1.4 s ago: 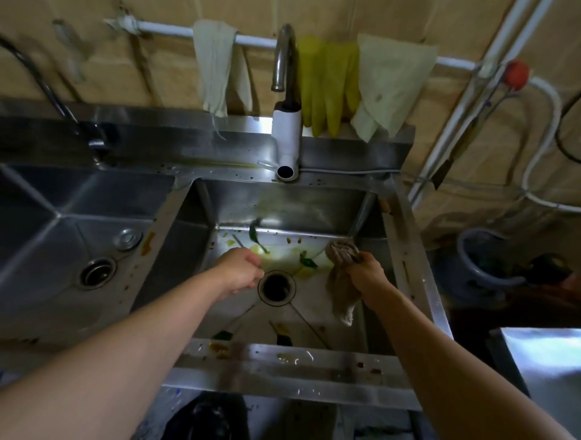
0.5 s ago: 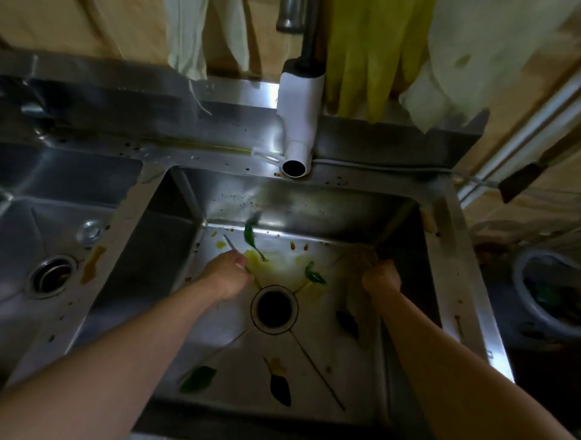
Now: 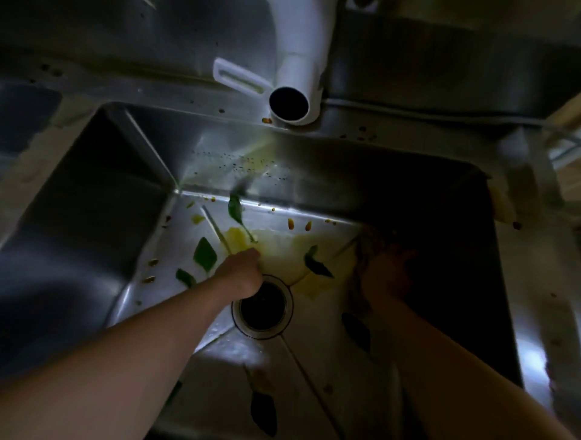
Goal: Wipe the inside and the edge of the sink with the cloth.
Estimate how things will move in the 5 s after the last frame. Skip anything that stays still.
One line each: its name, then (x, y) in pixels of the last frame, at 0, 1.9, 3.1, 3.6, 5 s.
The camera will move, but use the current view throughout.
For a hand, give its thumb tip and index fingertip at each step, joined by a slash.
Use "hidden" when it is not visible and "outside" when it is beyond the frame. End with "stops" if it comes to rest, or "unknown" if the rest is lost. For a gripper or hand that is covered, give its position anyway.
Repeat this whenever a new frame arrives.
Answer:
gray-brown cleaning cloth: (368, 263) (353, 241) (176, 319) (197, 201) (176, 281)
bunch of green leaves: (227, 234) (227, 234) (97, 361) (97, 344) (163, 322)
left hand: (255, 270)/(257, 248) (197, 263)/(193, 248) (111, 270)/(128, 226) (55, 239)/outside (26, 300)/outside
right hand: (371, 256)/(396, 244) (345, 242)/(361, 224) (183, 321)/(175, 303) (207, 208)/(204, 191) (186, 286)/(174, 264)

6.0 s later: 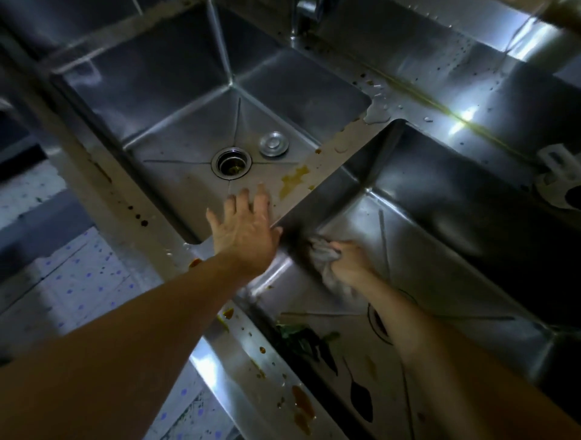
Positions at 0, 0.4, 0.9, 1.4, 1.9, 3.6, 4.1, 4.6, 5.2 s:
gray-brown cleaning cloth: (325, 261) (298, 261) (277, 322) (322, 351) (364, 269) (429, 324) (446, 354) (481, 369) outside
bunch of green leaves: (307, 343) (307, 343) (316, 354) (349, 397) stops
left hand: (281, 224)/(260, 176) (280, 222)/(261, 176) (278, 222)/(261, 176) (283, 232)/(272, 173) (332, 272)/(350, 244) (372, 288)/(386, 263) (393, 314)/(414, 290) (415, 316)/(434, 307) (341, 312)/(360, 286)
right hand: (327, 255)/(323, 246) (300, 268)/(294, 256) (281, 317)/(275, 307) (336, 345)/(329, 351) (376, 277)/(368, 267) (430, 333)/(433, 334) (471, 359)/(460, 353) (492, 384)/(498, 368) outside/(444, 429)

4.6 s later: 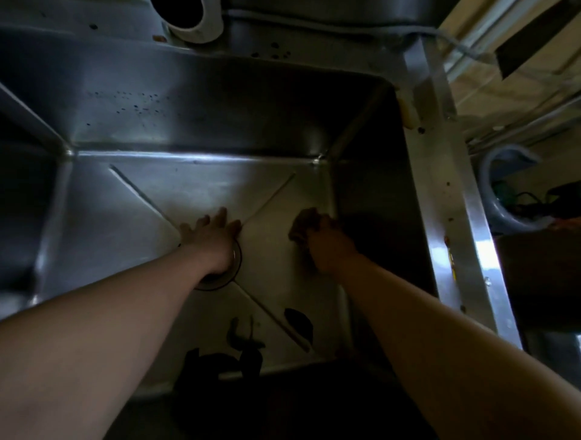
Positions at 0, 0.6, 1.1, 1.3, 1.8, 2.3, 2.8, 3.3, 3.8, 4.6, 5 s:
gray-brown cleaning cloth: (306, 230) (308, 323) (253, 335) (241, 341) (242, 310) (219, 334) (235, 354) (234, 349) stops
bunch of green leaves: (225, 360) (225, 360) (215, 351) (199, 352) (200, 352) (186, 363) (181, 366) (181, 369) (189, 370) (156, 318) (133, 316)
left hand: (227, 241)/(239, 217) (151, 310)/(156, 262) (145, 317)/(159, 265) (139, 315)/(155, 267) (128, 331)/(153, 286) (129, 351)/(148, 309) (85, 378)/(97, 331) (69, 393)/(79, 359) (82, 383)/(91, 357) (51, 395)/(57, 347) outside/(5, 364)
right hand: (312, 238)/(311, 220) (313, 349)/(311, 299) (248, 347)/(263, 300) (231, 350)/(247, 310) (246, 330)/(248, 276) (226, 344)/(219, 301) (210, 347)/(173, 325) (205, 366)/(145, 382) (184, 378)/(173, 377) (168, 316)/(150, 320) (139, 320)/(111, 302)

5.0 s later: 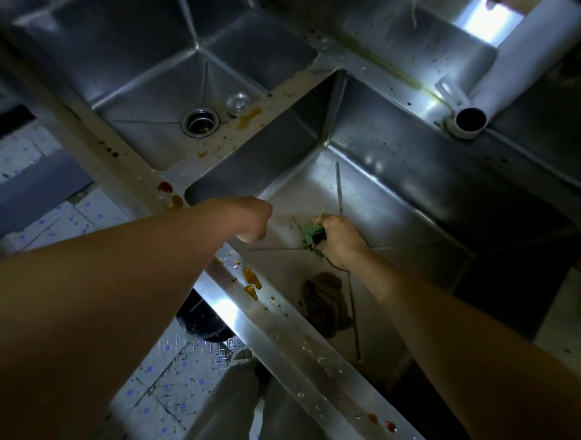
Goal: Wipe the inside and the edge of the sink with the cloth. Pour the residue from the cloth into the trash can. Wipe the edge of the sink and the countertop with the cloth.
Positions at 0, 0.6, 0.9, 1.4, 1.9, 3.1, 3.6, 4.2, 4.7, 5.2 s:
bunch of green leaves: (311, 236) (230, 200) (105, 222) (93, 277) (177, 304) (176, 315) hidden hidden hidden hidden
left hand: (256, 225)/(266, 210) (158, 210)/(182, 187) (30, 239)/(58, 211) (33, 302)/(55, 273) (129, 318)/(139, 300) (129, 322)/(143, 299) (52, 321)/(67, 283) (5, 270)/(19, 220) (189, 230)/(210, 184) (303, 248)/(311, 214)
right hand: (315, 239)/(309, 222) (231, 210)/(232, 193) (111, 233)/(104, 216) (92, 282)/(95, 280) (176, 302)/(182, 304) (175, 320)/(183, 292) (99, 321)/(119, 277) (56, 271)/(90, 209) (284, 243)/(303, 199) (346, 289)/(353, 267)

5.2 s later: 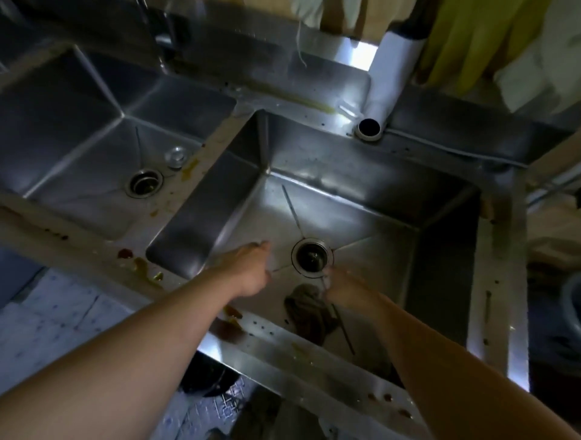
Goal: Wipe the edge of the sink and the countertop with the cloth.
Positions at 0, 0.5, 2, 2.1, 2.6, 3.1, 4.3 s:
gray-brown cleaning cloth: (310, 314) (306, 311) (334, 217) (328, 212) (344, 212) (342, 217) (325, 233)
left hand: (271, 269)/(270, 237) (270, 266)/(270, 247) (321, 203)/(318, 188) (329, 200)/(323, 184) (333, 196)/(331, 187) (338, 197)/(340, 191) (317, 233)/(323, 233)
right hand: (321, 294)/(322, 272) (306, 310)/(306, 293) (357, 211)/(349, 210) (360, 222)/(354, 219) (346, 228)/(356, 208) (325, 236)/(353, 198) (327, 240)/(318, 232)

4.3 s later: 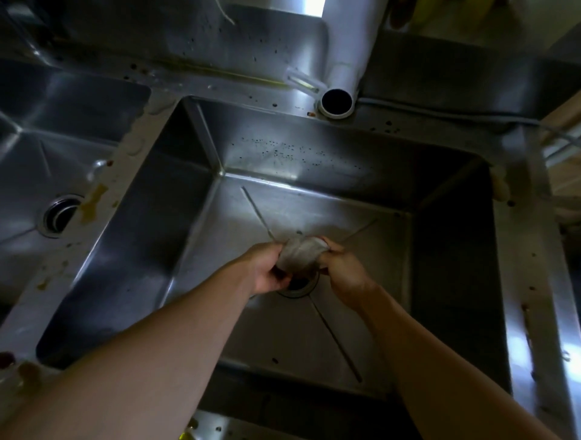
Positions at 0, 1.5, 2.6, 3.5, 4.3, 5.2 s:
gray-brown cleaning cloth: (301, 255) (292, 258) (301, 257) (298, 263) (288, 267) (297, 263)
left hand: (292, 250)/(299, 250) (282, 250)/(290, 250) (291, 226)/(297, 243) (290, 232)/(289, 251) (288, 250)/(300, 257) (284, 234)/(285, 250)
right hand: (306, 259)/(292, 250) (298, 246)/(298, 245) (305, 234)/(298, 243) (296, 248)/(292, 253) (286, 253)/(304, 223) (295, 253)/(289, 259)

